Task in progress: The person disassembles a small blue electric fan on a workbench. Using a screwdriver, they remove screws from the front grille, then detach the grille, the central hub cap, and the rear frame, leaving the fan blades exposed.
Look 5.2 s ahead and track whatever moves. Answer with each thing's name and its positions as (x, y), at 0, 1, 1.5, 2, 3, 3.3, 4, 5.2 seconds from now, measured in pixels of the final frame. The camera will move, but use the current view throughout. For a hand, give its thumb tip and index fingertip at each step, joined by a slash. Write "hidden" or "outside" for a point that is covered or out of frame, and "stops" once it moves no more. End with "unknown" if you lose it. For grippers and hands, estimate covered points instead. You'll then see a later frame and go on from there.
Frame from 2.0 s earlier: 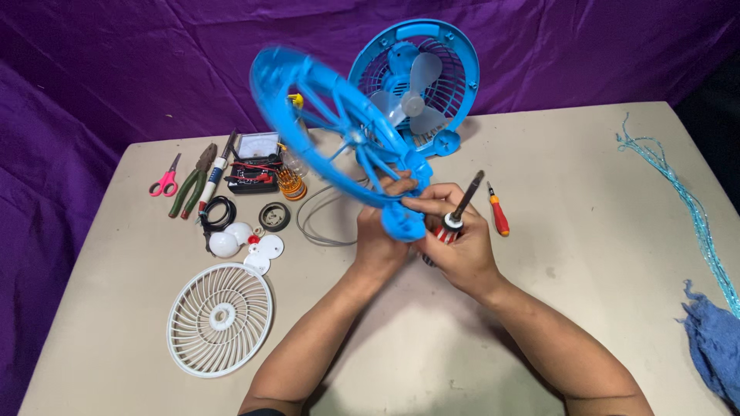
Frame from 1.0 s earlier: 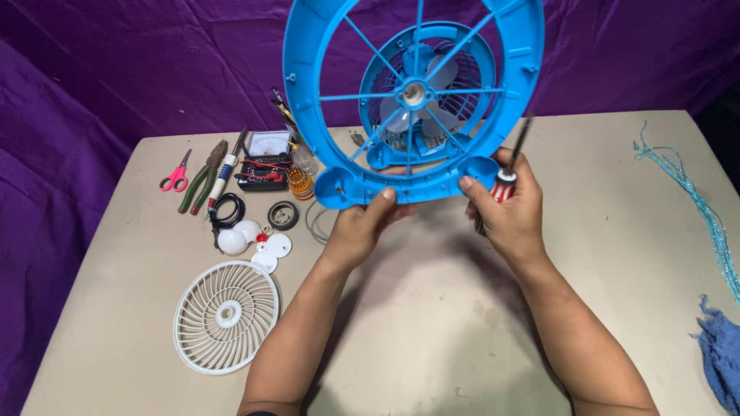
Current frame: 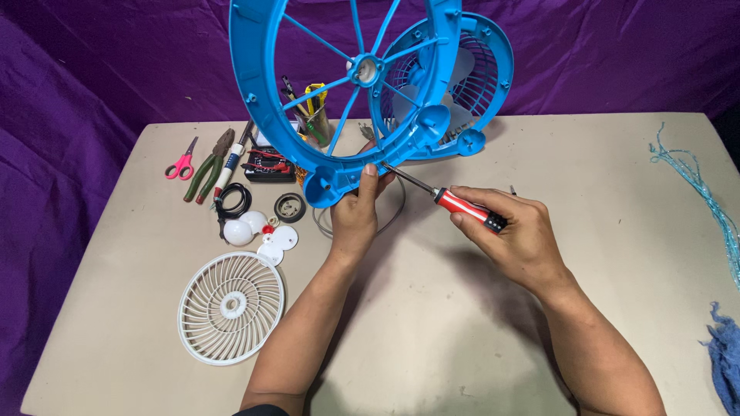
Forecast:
blue spoked fan frame ring: (364, 72) (375, 82) (387, 90) (393, 97) (424, 119) (415, 112) (378, 105) (369, 99)
screwdriver with American flag handle: (449, 200) (439, 203) (437, 207) (460, 204) (462, 209) (468, 199) (448, 194) (452, 189)
left hand: (368, 166)/(376, 147) (373, 169)/(371, 145) (379, 174)/(376, 151) (390, 181)/(396, 169) (407, 192)/(419, 202) (403, 189)/(414, 196) (385, 182)/(386, 168) (380, 180)/(380, 165)
right hand: (455, 217)/(452, 193) (461, 202)/(445, 220) (453, 211)/(445, 233) (468, 212)/(484, 199) (478, 232)/(474, 203) (481, 215)/(502, 183) (470, 213)/(490, 174) (486, 186)/(500, 169)

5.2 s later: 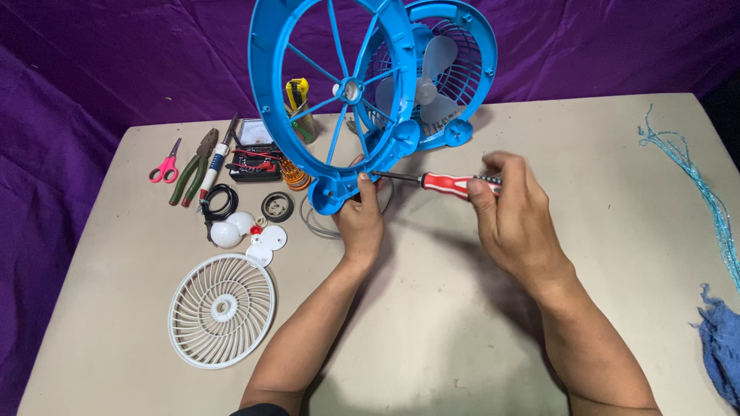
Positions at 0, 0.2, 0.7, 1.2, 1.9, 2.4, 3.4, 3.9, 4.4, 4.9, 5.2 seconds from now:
blue spoked fan frame ring: (349, 91) (349, 90) (339, 87) (335, 85) (338, 86) (344, 90) (347, 91) (341, 91) (345, 91) (338, 91) (331, 91)
screwdriver with American flag handle: (436, 181) (432, 182) (427, 186) (424, 188) (426, 188) (426, 190) (428, 185) (426, 188) stops
right hand: (470, 176)/(483, 159) (462, 191)/(472, 178) (466, 185)/(467, 183) (463, 187)/(461, 188) (446, 214)/(457, 188) (455, 216)/(458, 186) (460, 190)/(465, 179) (454, 194)/(459, 186) (459, 200)/(472, 175) (448, 195)/(463, 171) (443, 215)/(449, 180)

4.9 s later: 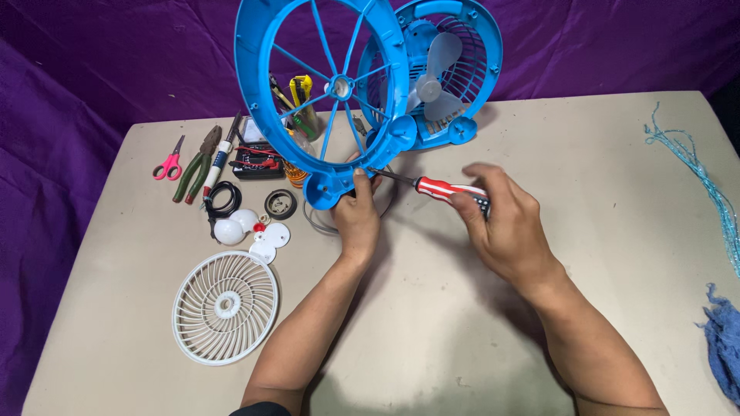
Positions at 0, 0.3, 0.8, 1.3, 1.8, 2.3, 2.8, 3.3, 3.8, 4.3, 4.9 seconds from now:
blue spoked fan frame ring: (340, 88) (333, 87) (327, 85) (332, 86) (333, 87) (342, 87) (351, 89) (393, 107) (413, 117) (430, 127) (447, 171)
screwdriver with American flag handle: (428, 186) (424, 186) (422, 183) (426, 186) (426, 188) (430, 188) (432, 187) (441, 178) (420, 199) (425, 190) (426, 189)
left hand: (358, 170)/(358, 155) (355, 169)/(355, 155) (351, 167)/(351, 152) (354, 168)/(354, 153) (354, 169)/(356, 154) (360, 170)/(364, 156) (366, 170)/(372, 158) (395, 186)/(402, 175) (404, 189)/(414, 199) (404, 193)/(413, 197) (398, 209)/(408, 219)
right hand: (451, 193)/(466, 169) (446, 213)/(452, 178) (446, 206)/(454, 181) (452, 206)/(461, 183) (442, 217)/(454, 188) (447, 213)/(459, 193) (444, 210)/(460, 189) (427, 195)/(426, 188) (418, 208)/(417, 195) (423, 206)/(429, 201) (419, 208)/(424, 210)

